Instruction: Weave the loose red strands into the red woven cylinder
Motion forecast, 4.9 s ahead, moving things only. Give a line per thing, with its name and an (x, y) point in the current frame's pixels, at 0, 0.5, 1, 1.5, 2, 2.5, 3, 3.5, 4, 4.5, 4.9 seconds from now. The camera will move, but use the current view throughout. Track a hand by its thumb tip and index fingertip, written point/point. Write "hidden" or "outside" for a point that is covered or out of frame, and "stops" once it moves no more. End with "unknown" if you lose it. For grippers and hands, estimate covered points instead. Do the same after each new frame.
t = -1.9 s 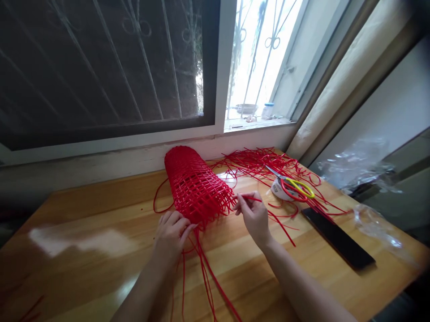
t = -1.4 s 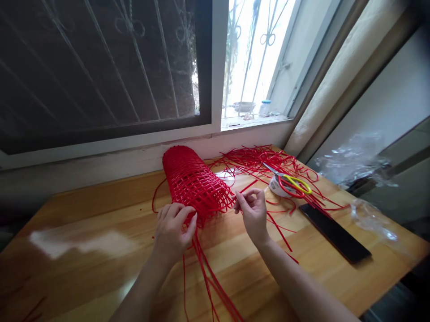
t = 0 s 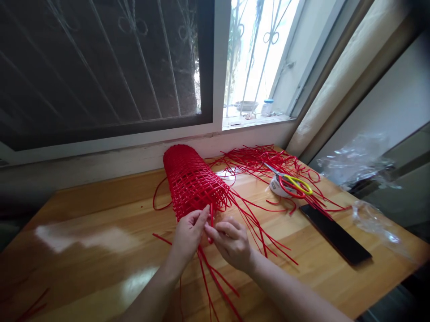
left hand: (210, 210)/(214, 222) (206, 211)/(205, 222) (208, 211)/(204, 216) (207, 211)/(204, 216) (207, 209)/(204, 214) (212, 210)/(206, 213) (210, 207)/(211, 204) (198, 213)/(202, 210) (203, 213)/(202, 214) (202, 217)/(202, 219) (207, 213)/(206, 209)
right hand: (215, 234)/(202, 229) (221, 233)/(207, 228) (225, 215)/(215, 209) (222, 216)/(214, 205) (217, 216)/(212, 202) (217, 204)/(214, 214) (229, 199)/(227, 200) (268, 178)/(269, 186) (259, 181)/(258, 185) (257, 179)/(259, 185) (243, 191)/(249, 192)

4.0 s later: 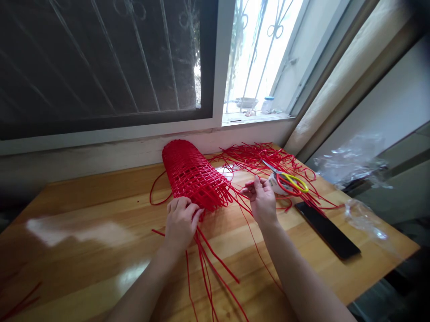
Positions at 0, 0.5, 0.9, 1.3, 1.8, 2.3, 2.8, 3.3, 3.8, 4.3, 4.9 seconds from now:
left hand: (200, 209)/(200, 210) (199, 212)/(199, 215) (205, 209)/(204, 205) (237, 208)/(238, 206) (210, 207)/(209, 219) (212, 211)/(209, 223) (214, 208)/(215, 214) (212, 206)/(210, 211) (211, 210)/(210, 211) (182, 203)/(181, 198) (200, 214)/(202, 211)
right hand: (257, 177)/(256, 181) (255, 176)/(256, 182) (241, 187)/(247, 189) (238, 196)/(244, 196) (223, 205)/(219, 201) (224, 200)/(218, 195) (220, 200)/(214, 194) (221, 210)/(213, 196) (224, 219)/(210, 216) (266, 180)/(262, 178) (249, 187)/(255, 175)

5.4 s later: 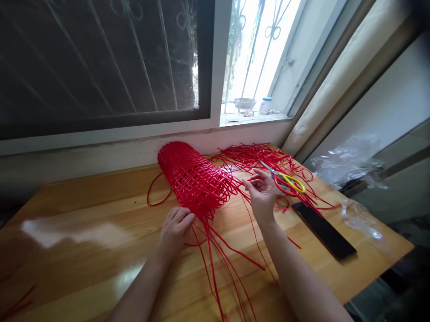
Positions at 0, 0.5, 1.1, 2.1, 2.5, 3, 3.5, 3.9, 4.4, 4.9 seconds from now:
left hand: (192, 218)/(196, 219) (185, 225)/(187, 226) (202, 204)/(210, 185) (199, 217)/(204, 185) (189, 215)/(202, 186) (191, 218)/(204, 186) (204, 230)/(200, 217) (203, 210)/(200, 208) (191, 229)/(189, 222) (203, 204)/(201, 202)
right hand: (245, 180)/(254, 170) (217, 175)/(216, 169) (217, 179)/(215, 171) (218, 179)/(221, 176) (214, 179)/(214, 176) (216, 181)/(210, 170) (219, 183)/(213, 176) (220, 181)/(216, 173) (217, 189)/(212, 187) (219, 192)/(214, 190)

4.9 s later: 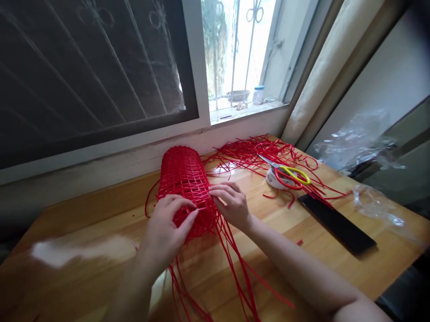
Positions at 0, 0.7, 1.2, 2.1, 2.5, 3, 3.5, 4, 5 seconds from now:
left hand: (196, 214)/(195, 212) (192, 206)/(195, 202) (194, 213)/(197, 210) (215, 226)/(211, 228) (200, 234)/(208, 226) (209, 222)/(210, 221) (205, 218)/(204, 210) (202, 217)/(198, 202) (203, 218)/(199, 204)
right hand: (214, 196)/(208, 195) (213, 197)/(208, 198) (212, 196)/(207, 196) (217, 196)/(213, 197) (223, 199)/(221, 201) (222, 199)/(214, 200) (218, 201)/(210, 200) (216, 210)/(207, 211) (206, 210)/(210, 207)

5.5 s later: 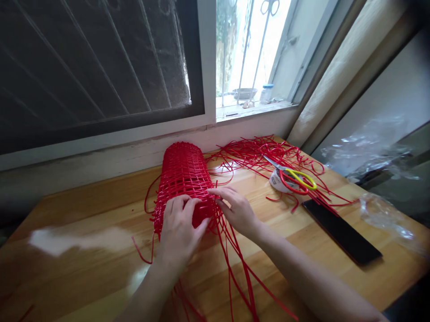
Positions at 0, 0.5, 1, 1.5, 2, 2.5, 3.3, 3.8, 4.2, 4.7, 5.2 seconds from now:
left hand: (204, 216)/(202, 203) (202, 217)/(201, 202) (201, 219)/(203, 202) (203, 228)/(204, 207) (195, 217)/(201, 209) (202, 197)/(200, 200) (208, 183)/(209, 174) (175, 218)/(170, 198) (207, 222)/(200, 190) (203, 218)/(197, 193) (159, 199)/(171, 184)
right hand: (217, 200)/(205, 192) (219, 213)/(209, 216) (214, 219)/(212, 229) (213, 223)/(214, 232) (209, 225)/(213, 234) (214, 218)/(200, 218) (220, 200)/(207, 195) (222, 195)/(213, 183) (225, 192)/(218, 184) (228, 192)/(221, 189) (230, 194)/(220, 189)

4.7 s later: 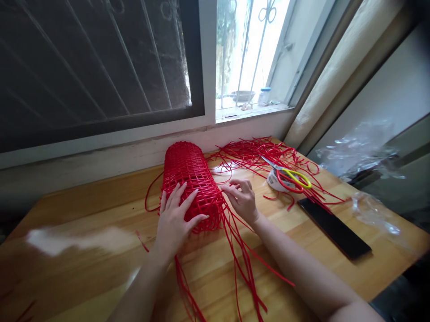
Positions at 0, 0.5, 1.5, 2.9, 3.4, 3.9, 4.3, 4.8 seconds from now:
left hand: (204, 215)/(197, 191) (161, 196)/(173, 181) (153, 201)/(154, 186) (212, 223)/(217, 219) (212, 222)/(217, 221) (211, 222)/(217, 222) (210, 222)/(213, 225) (207, 220)/(208, 224)
right hand: (227, 190)/(220, 187) (229, 192)/(220, 188) (231, 191)/(223, 182) (228, 190)/(223, 187) (226, 190)/(225, 180) (211, 187)/(213, 189) (212, 185)/(217, 184) (212, 188)/(206, 185)

